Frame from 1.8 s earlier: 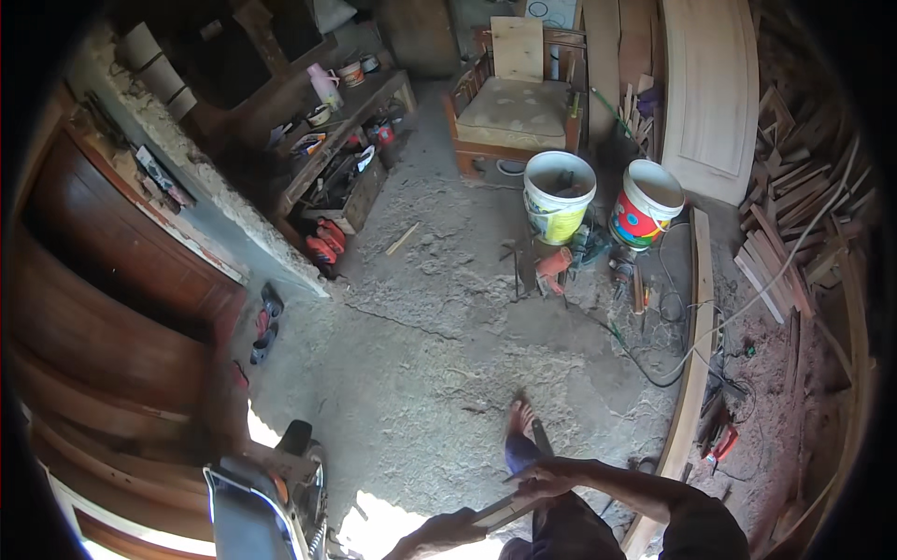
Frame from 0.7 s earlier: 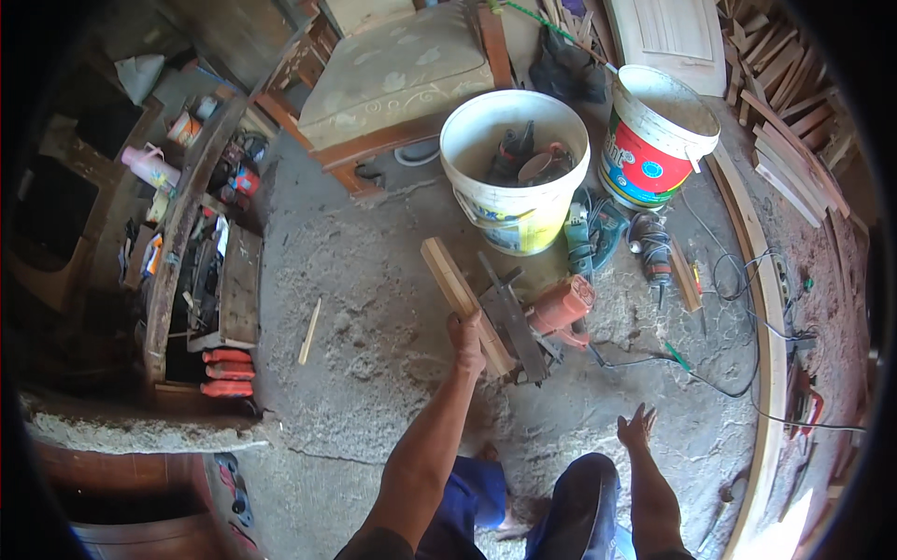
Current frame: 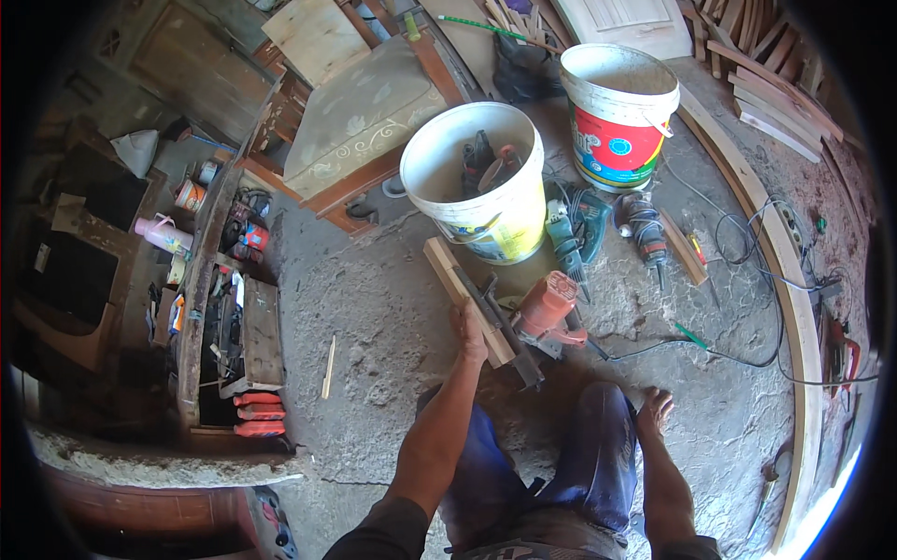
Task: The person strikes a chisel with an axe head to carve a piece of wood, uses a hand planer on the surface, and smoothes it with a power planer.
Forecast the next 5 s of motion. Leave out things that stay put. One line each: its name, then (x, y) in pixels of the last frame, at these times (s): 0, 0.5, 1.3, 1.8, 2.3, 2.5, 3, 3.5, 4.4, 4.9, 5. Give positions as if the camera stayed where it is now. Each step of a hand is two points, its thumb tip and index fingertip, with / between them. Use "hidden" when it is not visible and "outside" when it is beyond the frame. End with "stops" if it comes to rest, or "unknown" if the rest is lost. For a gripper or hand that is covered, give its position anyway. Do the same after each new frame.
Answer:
short wooden piece with pencil marks: (469, 301) (484, 291) (479, 295) (478, 299) (475, 295) (485, 293) (486, 291) (457, 304) (443, 308) (445, 302) (447, 300)
left hand: (468, 301)/(469, 300) (488, 294)/(487, 295) (494, 291)/(481, 292) (492, 297)/(478, 298) (492, 293)/(476, 293) (502, 289)/(483, 293) (502, 288)/(479, 294) (446, 311)/(467, 299) (433, 318)/(457, 289) (451, 306)/(442, 308) (457, 298)/(441, 304)
right hand: (635, 413)/(659, 389) (660, 391)/(668, 378) (655, 396)/(658, 388) (652, 398)/(655, 388) (653, 388)/(660, 379) (662, 388)/(668, 378) (667, 380)/(676, 375) (668, 383)/(674, 386) (659, 400)/(665, 384) (656, 393)/(661, 385) (665, 392)/(669, 384)

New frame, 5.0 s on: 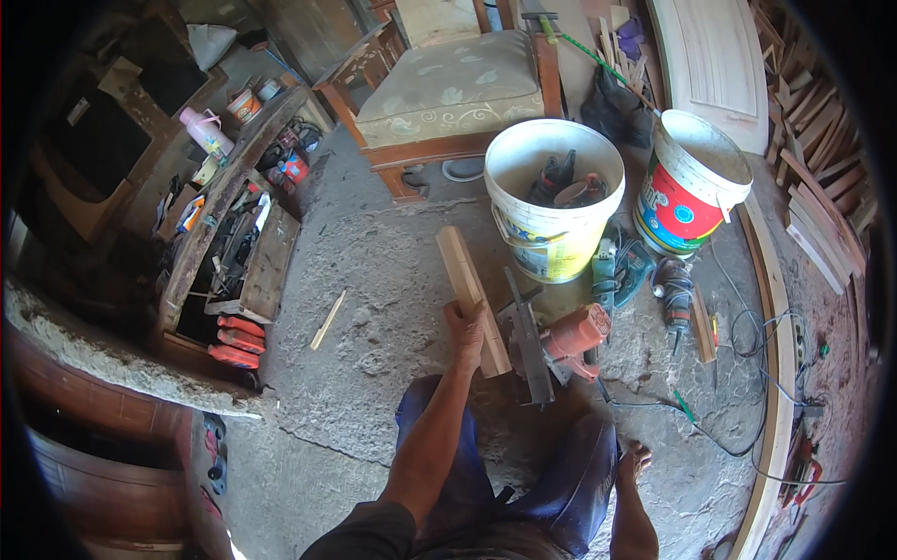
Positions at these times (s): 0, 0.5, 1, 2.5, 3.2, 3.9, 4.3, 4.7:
short wooden piece with pencil marks: (472, 301) (490, 307) (503, 306) (503, 304) (496, 301) (525, 307) (628, 364) (685, 451)
left hand: (483, 303)/(465, 303) (495, 308)/(489, 305) (509, 308)/(500, 303) (520, 309)/(500, 301) (490, 301)/(493, 302) (532, 314)/(528, 300) (635, 363)/(630, 356) (692, 450)/(681, 449)
right hand: (632, 451)/(638, 446) (630, 449)/(632, 447) (628, 449)/(633, 446) (622, 461)/(636, 447) (621, 459)/(632, 444) (599, 448)/(626, 434) (623, 515)/(643, 511) outside

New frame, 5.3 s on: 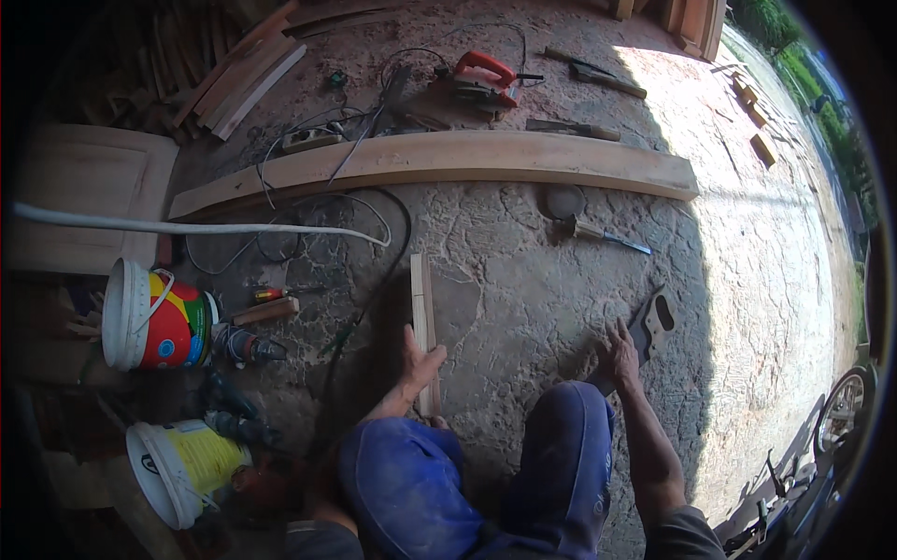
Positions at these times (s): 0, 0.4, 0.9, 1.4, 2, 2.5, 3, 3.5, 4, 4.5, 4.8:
short wooden piece with pencil marks: (425, 336) (465, 300) (454, 289) (466, 307) (426, 326) (479, 310) (512, 305) stops
wide chisel with wooden handle: (575, 129) (575, 129) (575, 129) (596, 140) (576, 105) (538, 219) (512, 249) (500, 143) (505, 148) (509, 157) (514, 161)
hand saw: (634, 343) (634, 343) (639, 343) (665, 319) stops
left hand: (444, 347)/(409, 327) (476, 314)/(453, 294) (469, 314)/(440, 293) (483, 310)/(449, 279) (438, 319)/(405, 316) (487, 313)/(466, 297) (524, 261)/(530, 240) (513, 151)/(516, 134) (527, 157)/(507, 141) (539, 177)/(525, 156) (547, 188)/(535, 159)
right hand: (596, 349)/(616, 322) (619, 372)/(620, 375) (648, 320)/(655, 316) (594, 143)/(597, 130) (578, 109)/(580, 106) (529, 203)/(528, 208) (519, 245)/(513, 242) (583, 149)/(593, 137) (578, 155)/(585, 141) (599, 86)/(604, 70) (598, 94)/(603, 82)

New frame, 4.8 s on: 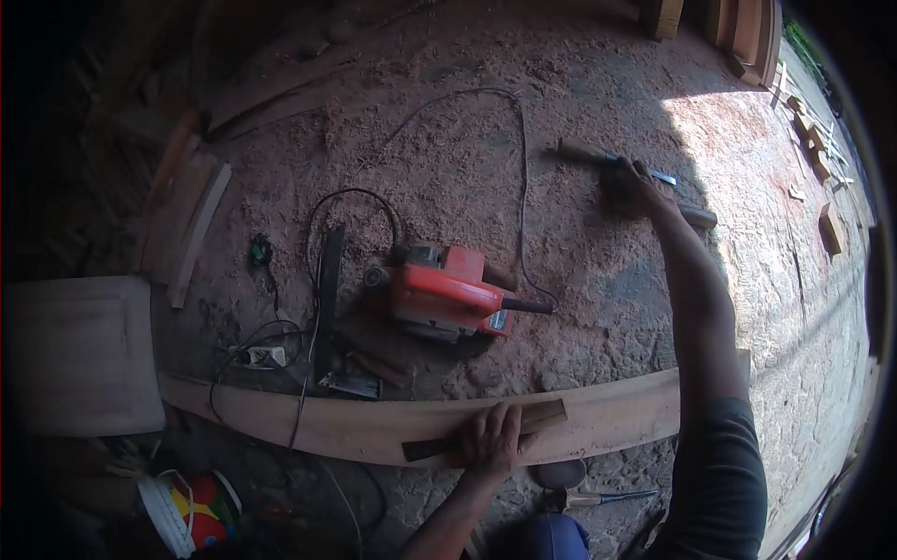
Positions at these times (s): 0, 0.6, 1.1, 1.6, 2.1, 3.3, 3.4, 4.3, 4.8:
wide chisel with wooden handle: (485, 431) (472, 432) (474, 460) outside outside outside outside outside outside
axe with wooden handle: (653, 200) (643, 295) outside outside outside outside outside outside outside
long narrow chisel: (614, 161) (565, 279) outside stops
left hand: (532, 435)/(516, 407) (531, 413)/(511, 390) (523, 441)/(500, 421) outside outside outside outside outside outside
right hand: (614, 191)/(620, 164) (615, 263)/(589, 225) (612, 527)/(613, 521) outside/(566, 559) outside outside outside outside outside

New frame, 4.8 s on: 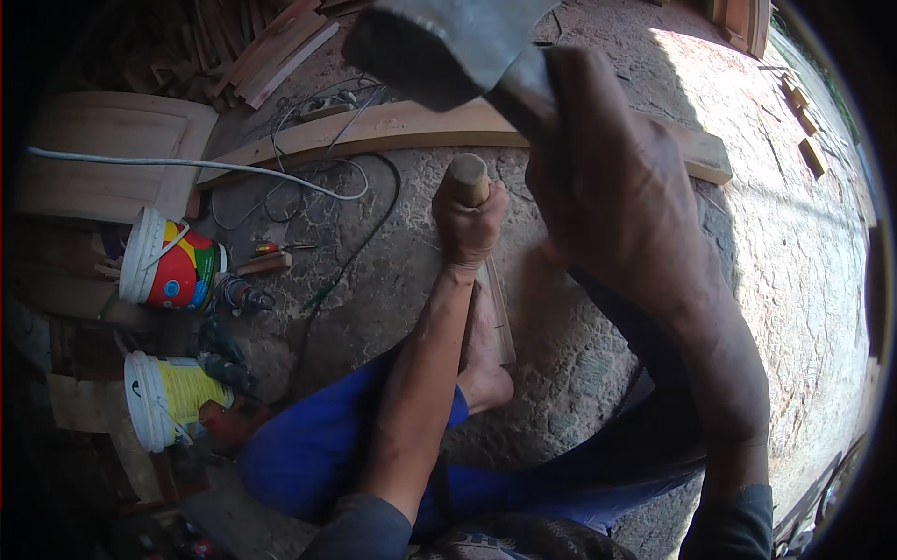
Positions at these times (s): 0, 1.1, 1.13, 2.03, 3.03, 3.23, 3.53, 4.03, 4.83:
wide chisel with wooden handle: (468, 203) (474, 249) (476, 253) (471, 241) (478, 276) (469, 262) (477, 295) (477, 279) (470, 297)
axe with wooden handle: (519, 91) (543, 218) (544, 220) (593, 162) (566, 235) (569, 232) (553, 269) (570, 255) (565, 283)
left hand: (499, 188)/(488, 179) (502, 209)/(500, 204) (503, 213)/(501, 206) (503, 224)/(495, 227) (507, 250)/(499, 244) (500, 246)/(495, 237) (507, 249)/(502, 235) (511, 264)/(507, 256) (507, 268)/(498, 245)
right hand: (543, 144)/(536, 87) (575, 238)/(565, 206) (577, 242)/(572, 212) (605, 221)/(604, 170) (602, 273)/(598, 236) (607, 272)/(602, 228) (588, 287)/(592, 254) (606, 299)/(608, 265) (601, 322)/(605, 292)

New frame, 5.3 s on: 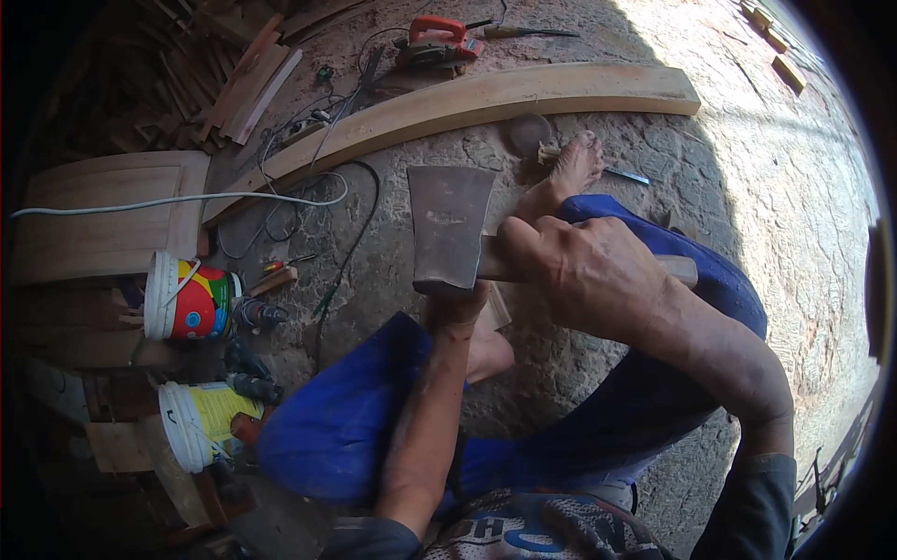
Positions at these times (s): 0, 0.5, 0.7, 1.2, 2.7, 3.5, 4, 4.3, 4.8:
short wooden piece with pencil marks: (496, 305) (496, 305) (496, 305) (496, 305) (496, 305) (496, 305) (458, 236) stops
wide chisel with wooden handle: (448, 236) (459, 201) (473, 211) (474, 224) (473, 256) (406, 233) (456, 228) (445, 235) (441, 231)
axe with wooden handle: (505, 252) (601, 229) (624, 214) (619, 208) (514, 240) (613, 205) (619, 207) (615, 207) (680, 200)
left hand: (477, 250)/(469, 238) (502, 196)/(461, 170) (516, 199)/(486, 189) (508, 212)/(488, 207) (515, 238)/(496, 211) (473, 198)/(442, 187) (477, 222)/(450, 193) (483, 229)/(456, 196) (471, 235)/(445, 220)
right hand: (547, 276)/(541, 246) (594, 255)/(592, 214) (601, 261)/(606, 225) (599, 260)/(605, 226) (555, 268)/(535, 239) (588, 253)/(598, 217) (591, 260)/(603, 225) (592, 256)/(603, 226) (642, 236)/(654, 208)

